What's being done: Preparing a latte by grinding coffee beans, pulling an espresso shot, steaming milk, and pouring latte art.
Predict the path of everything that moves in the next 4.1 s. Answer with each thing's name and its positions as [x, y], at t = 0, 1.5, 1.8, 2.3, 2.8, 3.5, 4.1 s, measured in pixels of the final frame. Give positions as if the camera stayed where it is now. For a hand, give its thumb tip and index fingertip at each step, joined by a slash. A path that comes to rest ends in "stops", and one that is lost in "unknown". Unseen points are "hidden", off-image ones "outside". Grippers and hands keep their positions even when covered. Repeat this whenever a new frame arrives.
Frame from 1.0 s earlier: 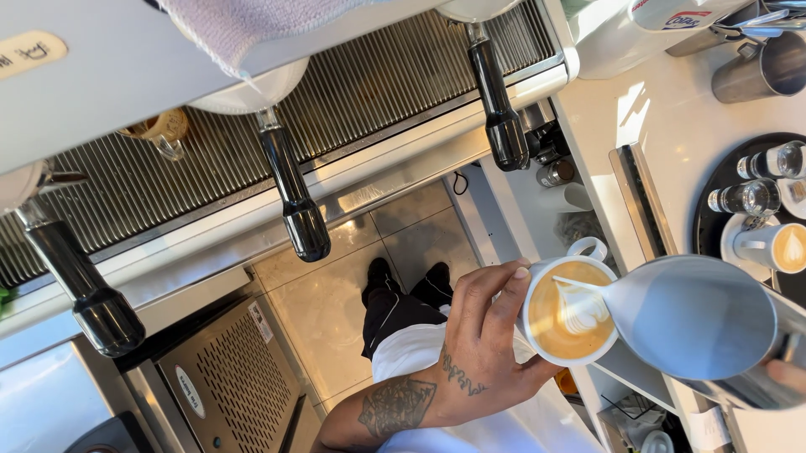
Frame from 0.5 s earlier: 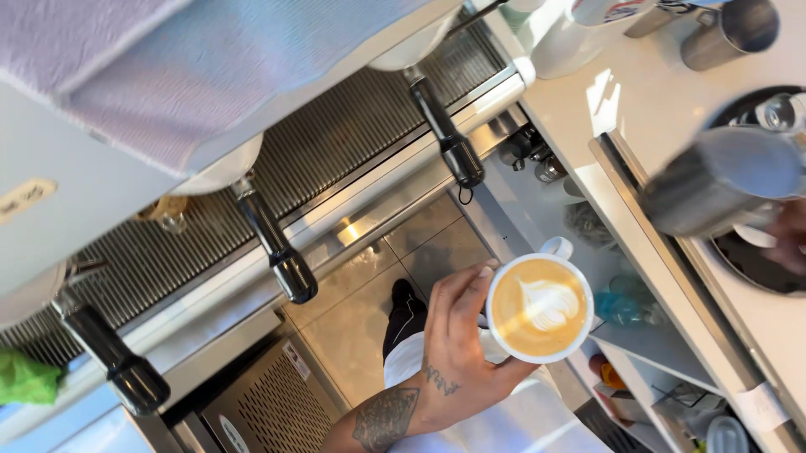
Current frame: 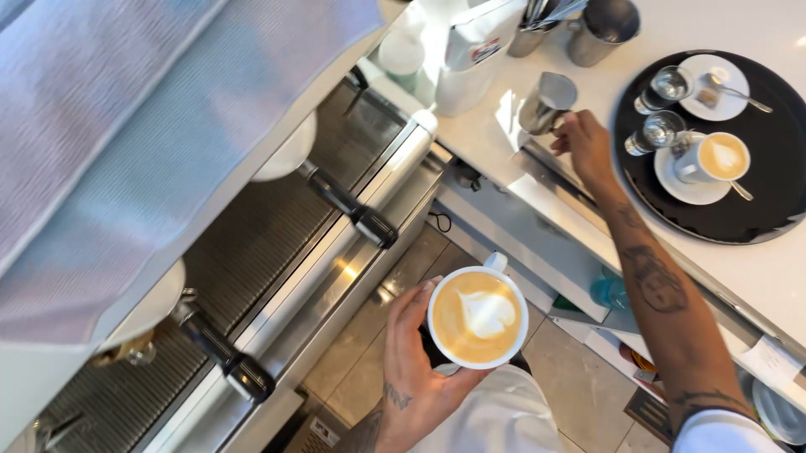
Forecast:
white cup of latte: [477, 317] outside outside outside [786, 56] [771, 49] [770, 45]
left hand: [497, 356]/[428, 287] outside [779, 54]/[787, 28] [723, 91]/[742, 79] [724, 71]/[736, 56] [737, 64]/[739, 50] [778, 5]/[775, 6]
right hand: [569, 114]/[564, 128] outside outside outside [779, 88]/[798, 35] [761, 79]/[781, 30] [759, 74]/[781, 26]

